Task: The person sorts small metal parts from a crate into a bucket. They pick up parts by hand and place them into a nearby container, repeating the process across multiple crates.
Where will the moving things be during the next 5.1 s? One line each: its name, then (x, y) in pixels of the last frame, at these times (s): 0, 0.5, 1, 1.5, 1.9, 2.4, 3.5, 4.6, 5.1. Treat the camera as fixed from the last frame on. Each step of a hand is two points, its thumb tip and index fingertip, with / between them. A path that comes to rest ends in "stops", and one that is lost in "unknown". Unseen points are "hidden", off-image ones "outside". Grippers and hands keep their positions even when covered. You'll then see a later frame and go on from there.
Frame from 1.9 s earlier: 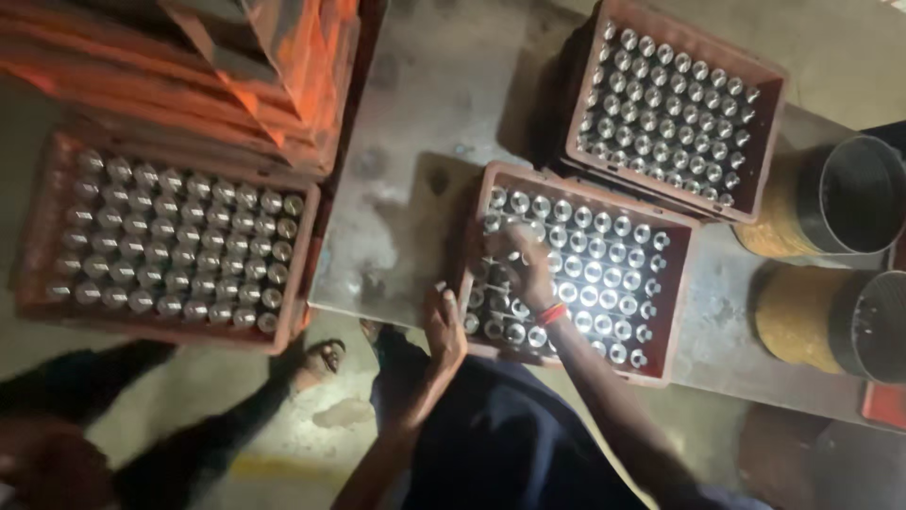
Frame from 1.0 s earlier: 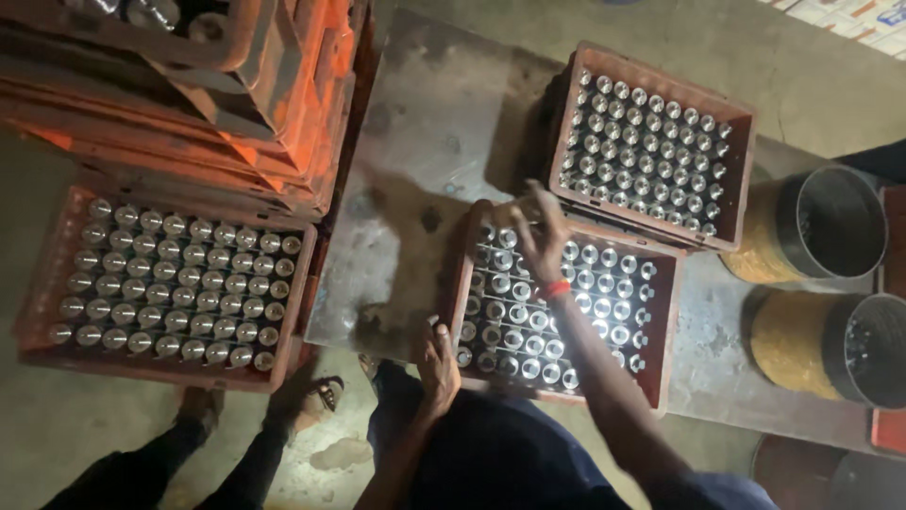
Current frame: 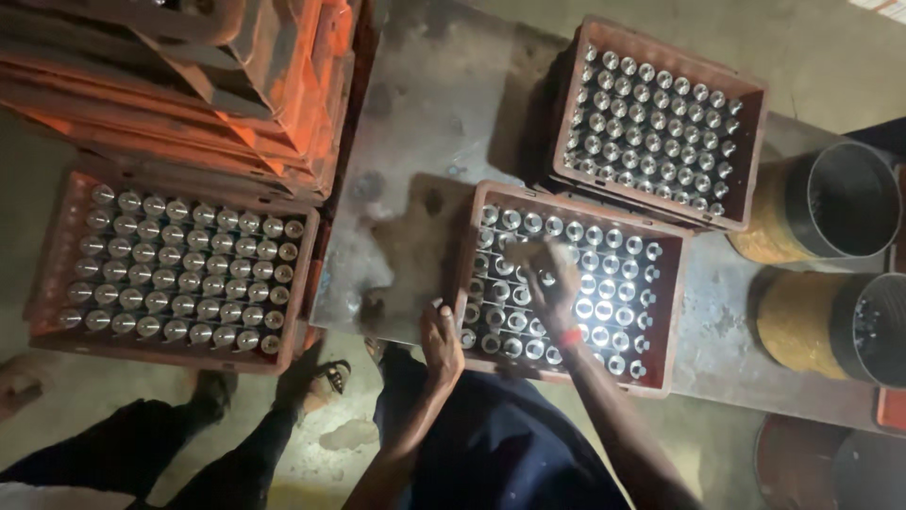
pale rod tool: (527, 254) (504, 298) (646, 352) hidden hidden hidden hidden hidden hidden
shiny metal cylinder: hidden hidden hidden hidden hidden (449, 310) (463, 336) hidden hidden
shiny metal cylinder: hidden hidden hidden hidden hidden hidden hidden (492, 304) (503, 321)
left hand: (443, 309)/(442, 303) (439, 304)/(428, 296) (418, 304)/(415, 299) (393, 296)/(381, 294) (422, 297)/(409, 291) (444, 335)/(452, 322) (471, 346)/(477, 330) (474, 306)/(458, 282) (481, 325)/(468, 297)
right hand: (519, 265)/(538, 239) (508, 315)/(519, 285) (630, 354)/(636, 343) (901, 301)/(897, 294) (826, 295)/(828, 289) (481, 352)/(468, 330) (504, 342)/(495, 324) (495, 318)/(486, 305) (491, 343)/(505, 305)

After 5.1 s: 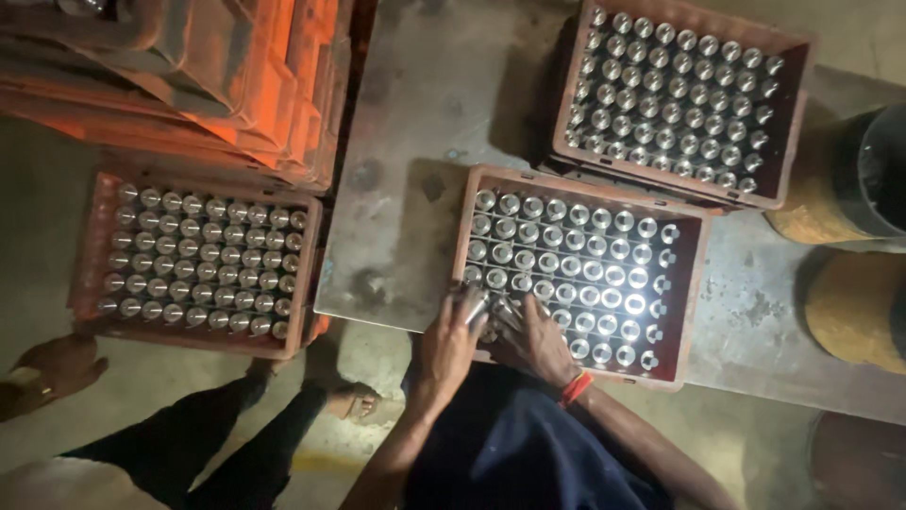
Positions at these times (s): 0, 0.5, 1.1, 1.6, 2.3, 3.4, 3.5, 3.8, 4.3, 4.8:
shiny metal cylinder: hidden (498, 278) (530, 284) (502, 290) hidden (499, 281) stops
left hand: (484, 321)/(470, 293) (472, 278)/(465, 253) (477, 274)/(467, 260) (478, 299)/(484, 269) (474, 249)/(469, 227) (484, 260)/(490, 240) (487, 252)/(489, 235) (482, 231)/(474, 207) (493, 222)/(484, 208) (486, 246)/(496, 220)
right hand: (494, 338)/(509, 300) (499, 291)/(498, 272) (554, 266)/(548, 250) (507, 313)/(495, 281) (509, 262)/(504, 238) (521, 264)/(519, 249) (518, 261)/(516, 241) (504, 233)/(511, 226) (538, 227)/(544, 213) (517, 258)/(512, 231)

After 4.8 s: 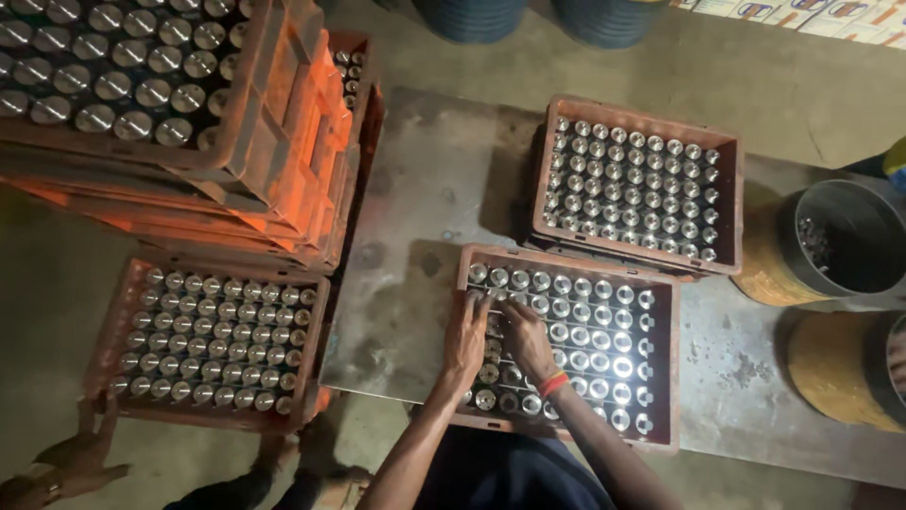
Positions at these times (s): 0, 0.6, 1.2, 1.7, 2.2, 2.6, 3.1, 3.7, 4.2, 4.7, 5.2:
shiny metal cylinder: hidden hidden hidden hidden hidden (544, 305) (583, 307) (535, 311) stops
shiny metal cylinder: hidden hidden hidden hidden hidden hidden hidden (539, 332) (584, 336) (537, 336) (537, 336)
shiny metal cylinder: hidden hidden hidden hidden hidden hidden hidden hidden hidden (536, 360) (578, 367)
left hand: (478, 316)/(486, 292) (484, 265)/(472, 256) (485, 296)/(489, 273) (531, 281)/(520, 268) (517, 298)/(513, 275) (519, 310)/(506, 297) (513, 297)/(507, 293) (513, 337)/(502, 319) (488, 312)/(489, 310) (508, 358)/(503, 344) (480, 346)/(483, 352)
right hand: (508, 328)/(501, 302) (518, 279)/(521, 259) (522, 305)/(524, 281) (545, 285)/(544, 272) (545, 304)/(557, 279) (534, 313)/(532, 299) (581, 293)/(576, 290) (535, 338)/(535, 325) (599, 314)/(586, 305) (539, 374)/(538, 356) (581, 365)/(576, 358)

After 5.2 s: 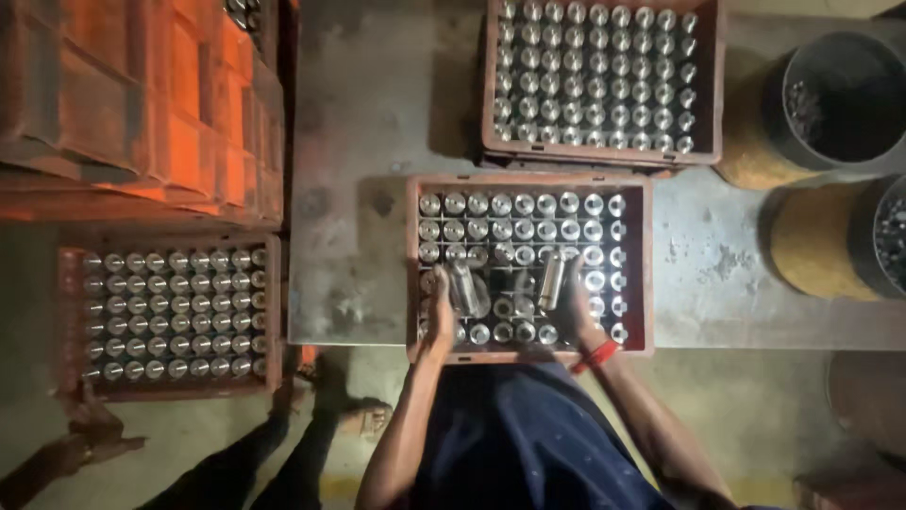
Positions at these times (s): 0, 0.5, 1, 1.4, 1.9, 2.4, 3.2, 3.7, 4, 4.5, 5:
shiny metal cylinder: (552, 280) (504, 285) (504, 285) (504, 285) hidden hidden hidden hidden hidden hidden hidden
shiny metal cylinder: hidden (507, 311) (549, 306) (522, 313) (503, 310) hidden hidden hidden hidden hidden hidden
shiny metal cylinder: hidden hidden hidden (502, 336) (529, 340) (504, 338) hidden hidden hidden hidden hidden
shiny metal cylinder: hidden hidden hidden hidden hidden hidden (554, 209) (532, 208) (514, 205) stops
shiny metal cylinder: hidden hidden hidden hidden hidden hidden hidden hidden (487, 228) (506, 243) (488, 230)
shiny metal cylinder: hidden hidden hidden hidden hidden hidden hidden hidden (535, 231) (569, 249) (512, 229)
left hand: (449, 275)/(455, 279) (480, 317)/(475, 302) (455, 293)/(456, 298) (475, 346)/(482, 325) (477, 344)/(475, 330) (481, 355)/(480, 340) (522, 205)/(503, 203) (509, 229)/(506, 205) (517, 228)/(504, 216) (520, 237)/(504, 229) (514, 256)/(506, 238)
right hand: (554, 278)/(550, 272) (507, 330)/(504, 301) (548, 292)/(546, 281) (524, 345)/(521, 311) (532, 346)/(524, 330) (518, 356)/(505, 329) (549, 205)/(553, 189) (547, 236)/(548, 214) (533, 238)/(534, 225) (553, 253)/(561, 234) (536, 269)/(530, 249)

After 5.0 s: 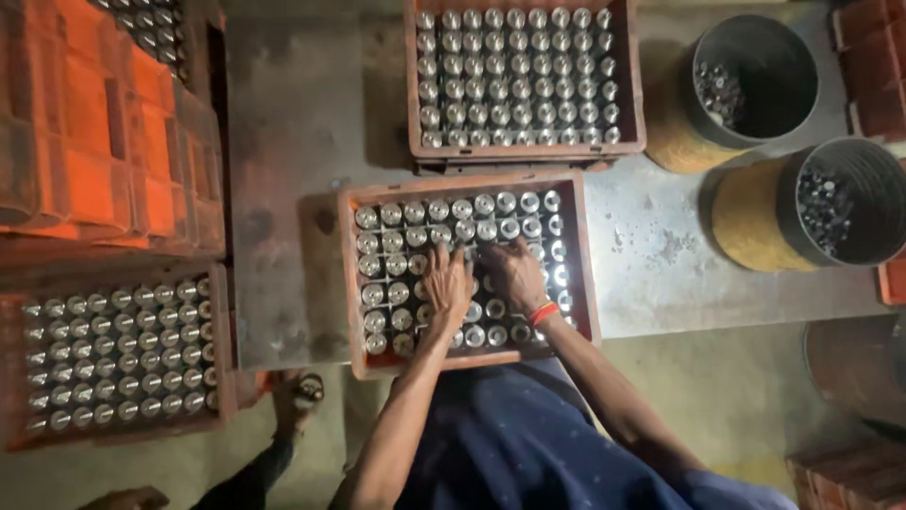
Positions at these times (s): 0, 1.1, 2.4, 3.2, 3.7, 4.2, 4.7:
shiny metal cylinder: hidden (465, 289) (447, 292) hidden hidden hidden hidden
shiny metal cylinder: hidden (507, 290) (472, 289) hidden hidden hidden hidden
shiny metal cylinder: hidden hidden (527, 318) (473, 315) (473, 315) hidden hidden
left hand: (471, 259)/(461, 241) (479, 292)/(462, 274) (476, 317)/(463, 305) (470, 343)/(472, 332) (475, 358)/(479, 335) (498, 229)/(494, 219) (498, 195)/(484, 191)
right hand: (492, 270)/(484, 250) (508, 293)/(508, 277) (513, 316)/(521, 297) (526, 350)/(511, 331) (517, 352)/(503, 337) (537, 221)/(541, 204) (570, 173)/(567, 169)

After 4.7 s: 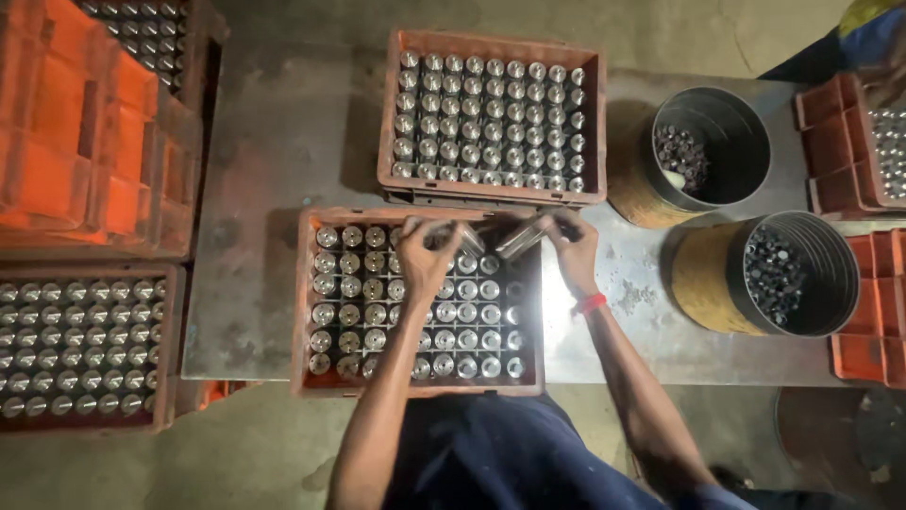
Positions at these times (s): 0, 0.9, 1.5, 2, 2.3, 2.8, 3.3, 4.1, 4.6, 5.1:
shiny metal cylinder: (521, 238) (488, 238) (488, 238) (488, 238) hidden hidden hidden hidden hidden hidden
shiny metal cylinder: hidden hidden hidden (461, 286) (457, 290) (474, 268) hidden hidden hidden hidden
shiny metal cylinder: hidden hidden hidden (498, 289) (521, 307) (495, 266) hidden hidden hidden hidden
shiny metal cylinder: hidden hidden hidden hidden hidden hidden hidden (499, 344) (527, 351) (490, 341)
left hand: (465, 232)/(453, 226) (472, 262)/(452, 253) (466, 275)/(451, 258) (474, 292)/(463, 278) (471, 291)/(461, 276) (465, 320)/(480, 291) (474, 313)/(464, 299) (470, 357)/(459, 336) (450, 324)/(470, 325) (466, 376)/(473, 363)
right hand: (536, 218)/(534, 214) (473, 264)/(478, 259) (493, 296)/(500, 265) (495, 303)/(494, 282) (533, 300)/(538, 292) (504, 330)/(504, 290) (501, 324)/(499, 311) (493, 366)/(494, 348) (523, 334)/(525, 321) (509, 384)/(502, 361)

